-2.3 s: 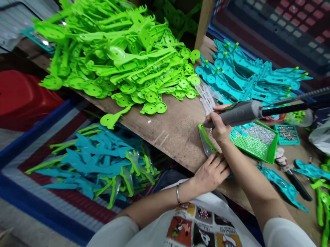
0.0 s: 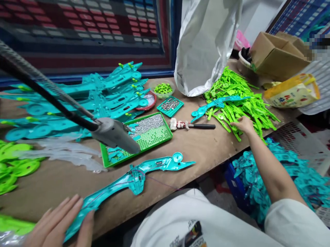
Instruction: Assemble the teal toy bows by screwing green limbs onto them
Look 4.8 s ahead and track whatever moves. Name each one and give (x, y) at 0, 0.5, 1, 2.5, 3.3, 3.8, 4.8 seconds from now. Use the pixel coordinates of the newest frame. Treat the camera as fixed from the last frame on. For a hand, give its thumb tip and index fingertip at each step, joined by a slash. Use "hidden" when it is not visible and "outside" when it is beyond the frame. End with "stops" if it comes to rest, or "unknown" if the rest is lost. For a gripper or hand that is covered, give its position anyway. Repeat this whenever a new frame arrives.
teal toy bow with green limb: hidden hidden (136, 178) (135, 180) (133, 180) (125, 183) (120, 188)
green hollow limb half: hidden hidden hidden (189, 149) (185, 152) (180, 153) (177, 153)
right hand: (232, 123)/(238, 121) (243, 124)/(243, 120) unknown

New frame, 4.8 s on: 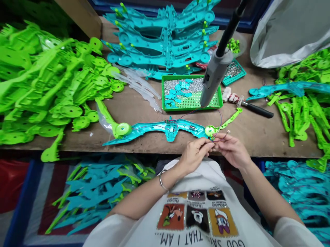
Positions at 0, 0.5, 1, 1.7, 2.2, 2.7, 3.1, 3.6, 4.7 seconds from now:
teal toy bow with green limb: (171, 128) (171, 128) (168, 132) (167, 133) (166, 133) (166, 133) (171, 132) (165, 134) (165, 135)
green hollow limb half: (225, 124) (225, 124) (224, 128) (222, 130) (222, 129) (224, 128) (222, 131) (226, 128) (226, 127)
left hand: (213, 144)/(214, 149) (223, 143)/(221, 141) (221, 152)/(217, 133) (219, 155)/(217, 136) (220, 156)/(221, 134) (218, 156)/(221, 135) (210, 157)/(216, 158) (215, 133)/(217, 134) (216, 143)/(217, 139)
right hand: (220, 144)/(215, 136) (224, 135)/(223, 128) (222, 126)/(221, 122) (220, 132)/(216, 125) (221, 129)/(217, 122) (223, 132)/(220, 122) (225, 136)/(218, 130) (227, 136)/(225, 135) (230, 129)/(228, 130)

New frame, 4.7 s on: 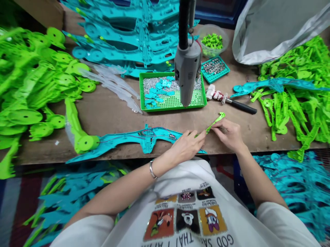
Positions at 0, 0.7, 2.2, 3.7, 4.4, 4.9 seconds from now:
right hand: (215, 128)/(213, 129) (219, 125)/(217, 123) (222, 123)/(219, 123) (219, 122)/(219, 121) (219, 122)/(220, 121) (220, 123)/(216, 122)

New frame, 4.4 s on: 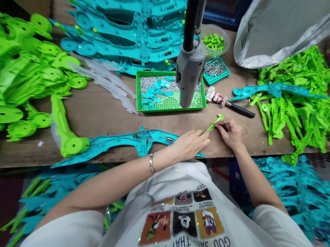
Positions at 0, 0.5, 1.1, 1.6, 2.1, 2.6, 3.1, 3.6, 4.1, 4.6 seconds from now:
green hollow limb half: (211, 127) (211, 127) (210, 127) (211, 126) (211, 126) (211, 126) (208, 131) (206, 131) stops
left hand: (205, 145)/(204, 144) (205, 145)/(204, 144) (204, 144)/(204, 144) (205, 144)/(204, 144) (205, 144)/(203, 144) (204, 145)/(202, 143) (197, 141)/(203, 137) (200, 156)/(196, 152) (196, 157)/(192, 155) (195, 144)/(192, 143)
right hand: (218, 125)/(219, 125) (219, 127)/(215, 125) (217, 125)/(214, 124) (217, 125)/(215, 123) (217, 126)/(218, 123) (217, 129)/(213, 126) (211, 137)/(207, 133) (204, 137)/(200, 136) (202, 135)/(199, 136) (202, 135)/(199, 135)

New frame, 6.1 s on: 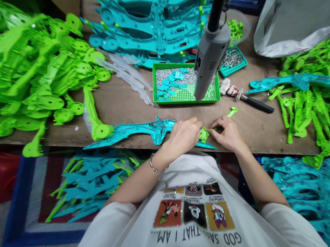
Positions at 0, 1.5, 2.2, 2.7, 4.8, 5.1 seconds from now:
left hand: (199, 129)/(198, 132) (191, 131)/(190, 134) (183, 133)/(186, 134) (184, 128)/(185, 129) (207, 150)/(209, 126) (203, 148)/(205, 124)
right hand: (210, 129)/(212, 130) (211, 131)/(202, 132) (208, 132)/(193, 130) (209, 133)/(191, 132) (281, 108)/(285, 105) (280, 111)/(285, 105)

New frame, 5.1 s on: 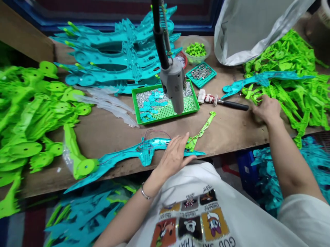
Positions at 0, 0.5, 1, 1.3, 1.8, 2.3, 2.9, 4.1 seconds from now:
green limb cover with disc: (254, 106) (242, 115) (227, 127) (228, 118) stops
bunch of translucent plastic strips: hidden hidden hidden hidden hidden hidden (224, 80) (212, 83)
left hand: (195, 156)/(190, 134) (192, 157)/(187, 134) (191, 158)/(181, 134) (185, 158)/(180, 145) (177, 161)/(174, 152) (180, 161)/(180, 151) (179, 162)/(179, 154) (199, 156)/(198, 141)

